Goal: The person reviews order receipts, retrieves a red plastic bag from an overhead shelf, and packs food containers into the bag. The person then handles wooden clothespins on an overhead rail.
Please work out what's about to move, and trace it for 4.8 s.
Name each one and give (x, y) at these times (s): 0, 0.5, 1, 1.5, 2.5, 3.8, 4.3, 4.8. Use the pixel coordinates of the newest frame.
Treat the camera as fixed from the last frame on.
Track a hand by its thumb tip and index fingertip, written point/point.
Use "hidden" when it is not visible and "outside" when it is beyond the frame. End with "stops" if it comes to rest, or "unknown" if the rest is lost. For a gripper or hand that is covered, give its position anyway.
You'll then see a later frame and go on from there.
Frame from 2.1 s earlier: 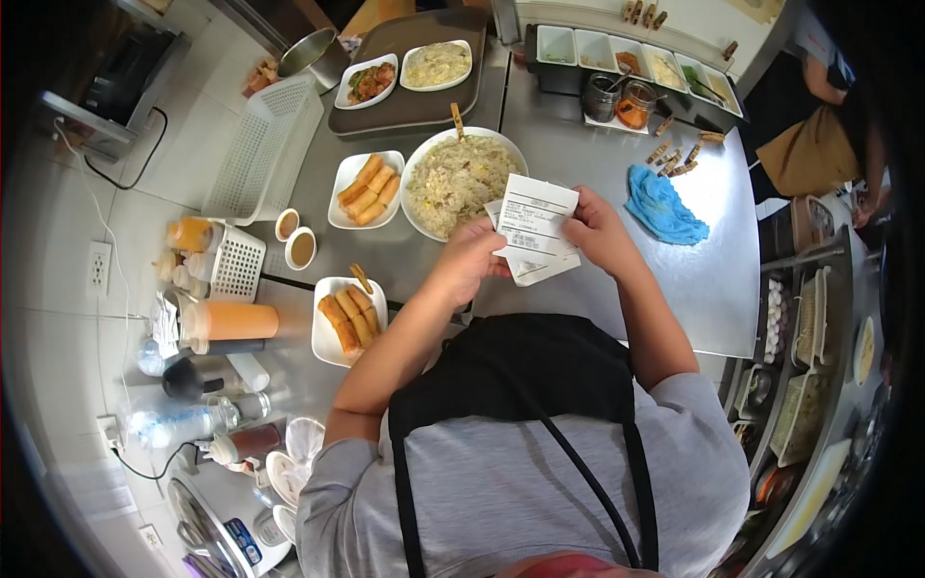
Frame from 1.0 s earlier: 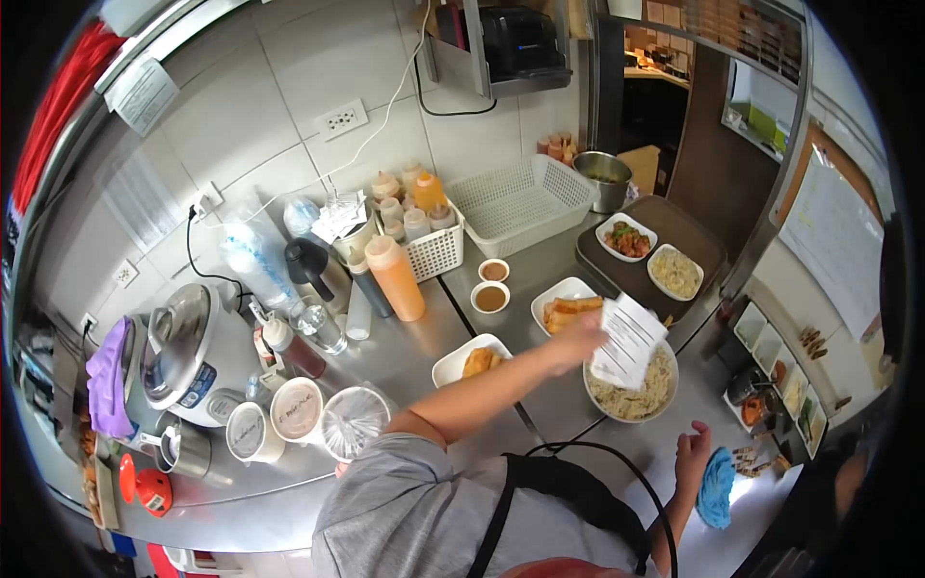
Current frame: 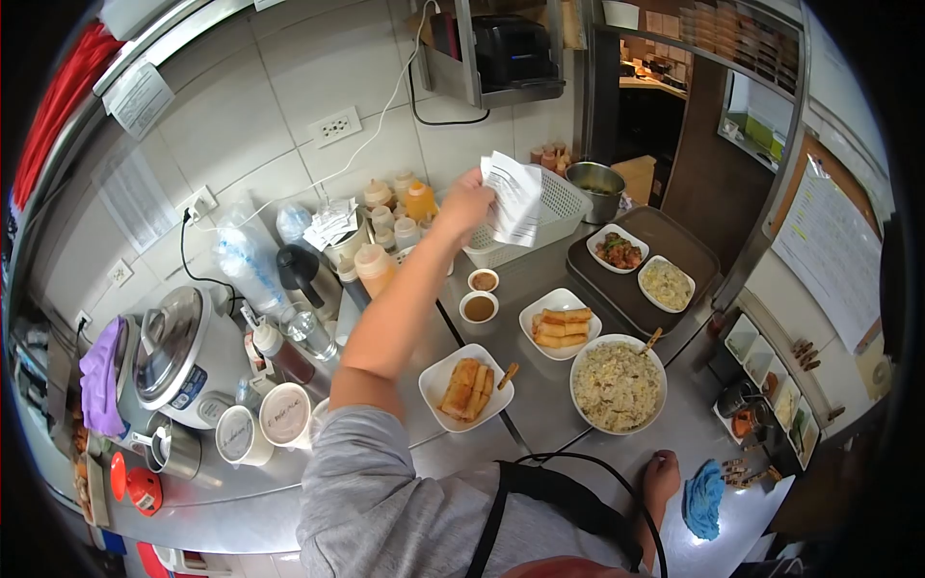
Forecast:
bunch of white paper receipts: (513, 198) (404, 41) (341, 205) (313, 201) hidden (345, 220) stops
single white order receipt: hidden hidden hidden hidden hidden outside (567, 266) (560, 422)
left hand: (495, 192)/(506, 178) (371, 13)/(362, 13) (324, 191)/(329, 181) (313, 180)/(305, 178) (326, 198)/(300, 206) outside (547, 281)/(544, 277) (546, 427)/(547, 426)
right hand: (660, 460)/(661, 456) (660, 460)/(660, 457) (658, 457)/(659, 457) (658, 457)/(660, 457) (747, 452)/(748, 456) (694, 494)/(712, 486) (732, 463)/(738, 461) (753, 452)/(754, 454)

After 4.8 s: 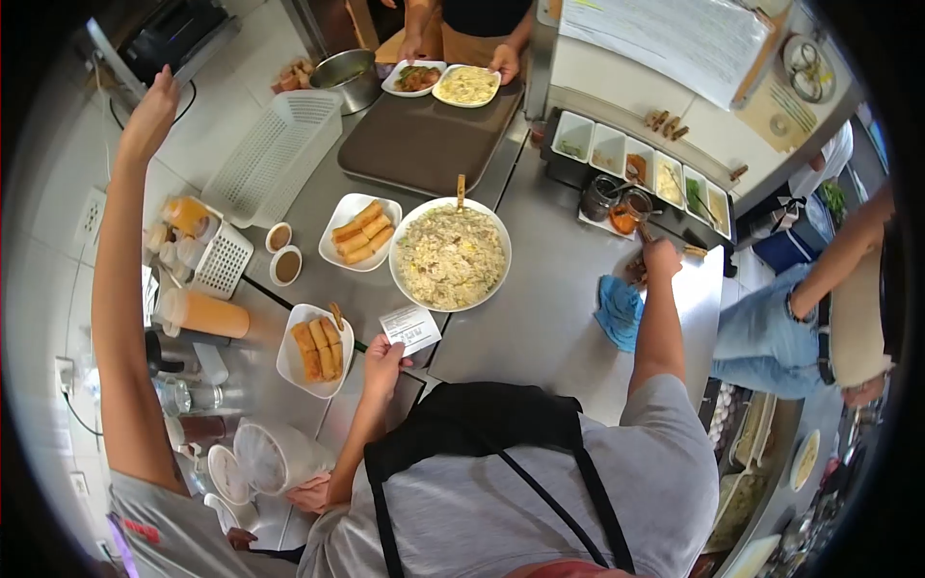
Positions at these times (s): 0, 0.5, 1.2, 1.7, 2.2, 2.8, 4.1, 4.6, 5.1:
single white order receipt: (410, 328) (410, 326) (494, 333) (496, 327) (494, 328) (497, 328) (404, 275) hidden hidden
left hand: (401, 342)/(401, 340) (403, 342)/(404, 337) (481, 361)/(469, 324) (491, 357)/(484, 330) (491, 358)/(483, 331) (491, 358)/(484, 330) (391, 282)/(388, 261) unknown
right hand: (655, 243)/(658, 244) (556, 289)/(560, 291) (516, 338)/(519, 319) (525, 341)/(519, 334) (514, 343)/(505, 342) (522, 344)/(516, 341) (545, 359)/(542, 343) (543, 354)/(541, 342) (543, 351)/(539, 336)

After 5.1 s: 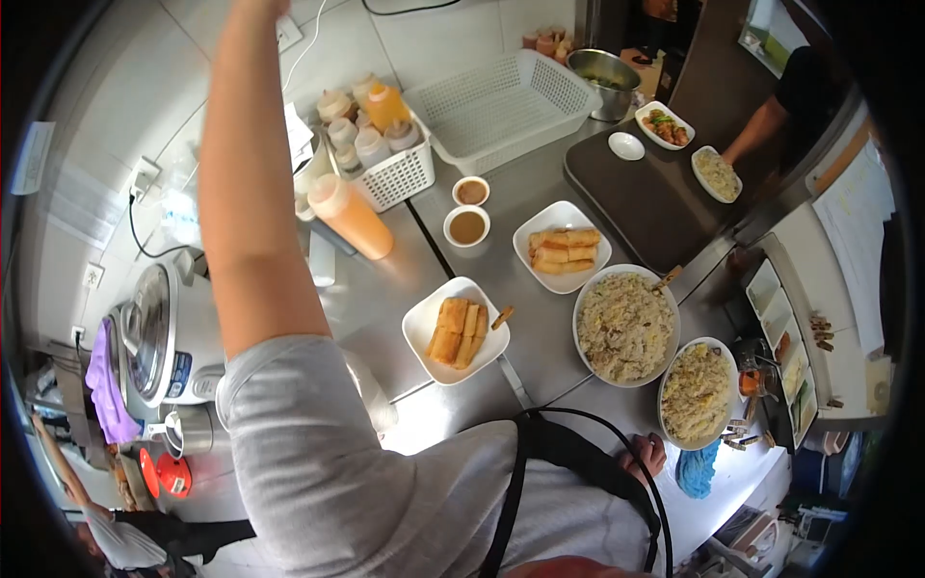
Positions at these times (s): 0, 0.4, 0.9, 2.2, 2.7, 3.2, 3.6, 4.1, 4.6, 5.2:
large squeeze bottle of orange sauce: (350, 217) (356, 218) (366, 188) (680, 177) (685, 171) (687, 172) (689, 174) (679, 166) (497, 146) (359, 215)
left hand: (334, 1)/(334, 4) (349, 177)/(311, 167) (359, 153)/(299, 138) (542, 115)/(537, 105) (536, 119)/(533, 110) (536, 119)/(533, 111) (535, 119)/(533, 111) (548, 125)/(544, 117) (521, 134)/(470, 86) (364, 185)/(300, 182)
right hand: (635, 452)/(642, 439) (636, 453)/(642, 442) (608, 381)/(621, 355) (672, 186)/(669, 151) (674, 177)/(672, 149) (679, 170)/(674, 150) (679, 173)/(675, 154) (674, 176)/(682, 145) (526, 203)/(558, 133) (718, 355)/(735, 327)

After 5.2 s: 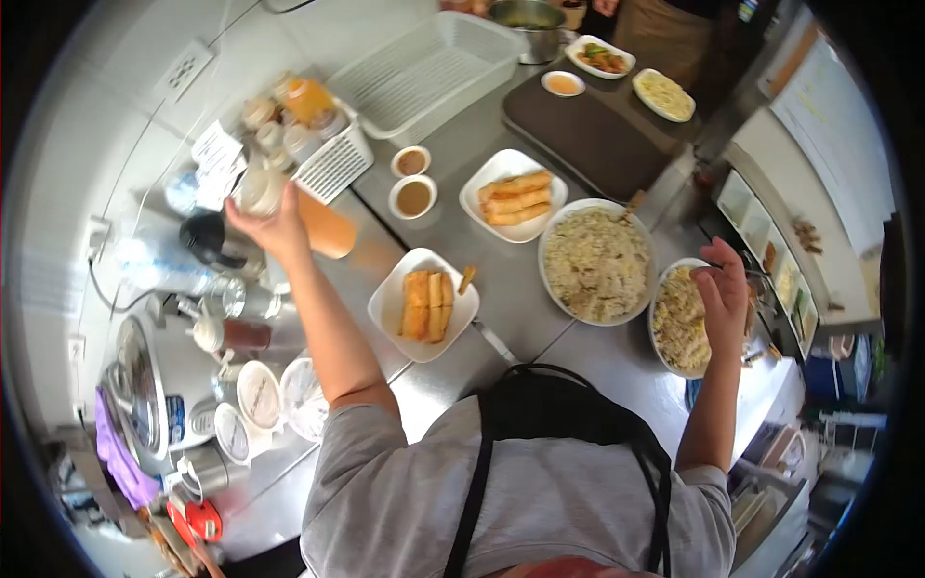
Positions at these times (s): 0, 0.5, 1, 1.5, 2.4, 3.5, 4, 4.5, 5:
wooden clothespin: hidden (777, 355) (777, 355) (777, 355) (788, 346) (683, 108) stops
left hand: (292, 181)/(231, 196) (301, 187)/(253, 200) (286, 211)/(232, 231) (440, 290)/(433, 269) (528, 332)/(528, 325) (526, 330)/(525, 325) (478, 218)/(474, 224) unknown
right hand: (701, 274)/(713, 241) (684, 328)/(690, 309) (607, 378)/(607, 363) (752, 352)/(751, 348) (781, 338)/(783, 336) (683, 115)/(683, 113) (721, 177)/(719, 157) (592, 369)/(589, 361) (598, 361)/(599, 359)

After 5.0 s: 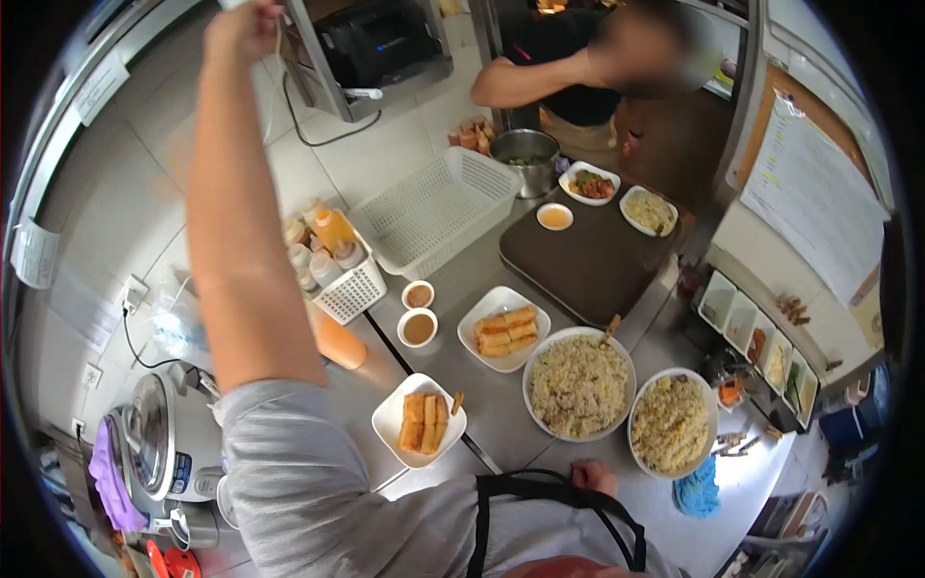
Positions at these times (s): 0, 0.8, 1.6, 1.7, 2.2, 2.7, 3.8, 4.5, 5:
left hand: (264, 2)/(269, 2) (161, 47)/(171, 49) outside outside (126, 310)/(144, 314) unknown
right hand: (577, 471)/(578, 470) (575, 465)/(578, 463) (573, 459)/(577, 460) (572, 459)/(578, 460) (568, 478)/(576, 478) (395, 518)/(396, 510) (366, 519)/(375, 520) (419, 499)/(432, 502) (454, 521)/(459, 520)

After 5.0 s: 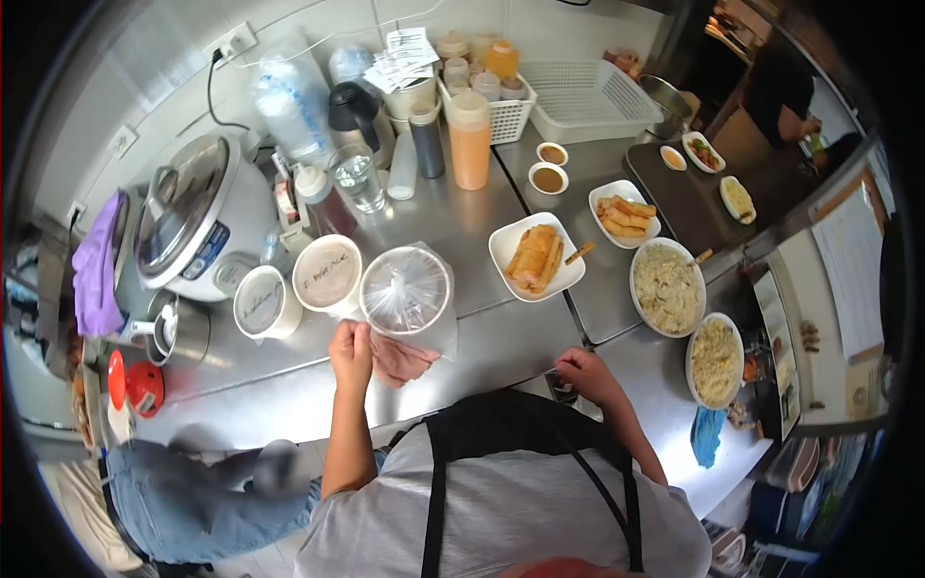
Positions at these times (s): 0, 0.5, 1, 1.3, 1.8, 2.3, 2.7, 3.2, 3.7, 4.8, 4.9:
left hand: (362, 324)/(366, 330) (331, 312)/(337, 310) (412, 368)/(414, 370) (459, 466)/(465, 460) (281, 527)/(291, 521) (146, 495)/(146, 490) (139, 455)/(143, 452) unknown
right hand: (556, 366)/(556, 368) (519, 418)/(522, 410) (564, 479)/(566, 470) (600, 497)/(600, 489) (565, 462)/(564, 448) (328, 329)/(324, 290) (87, 64)/(102, 37) unknown

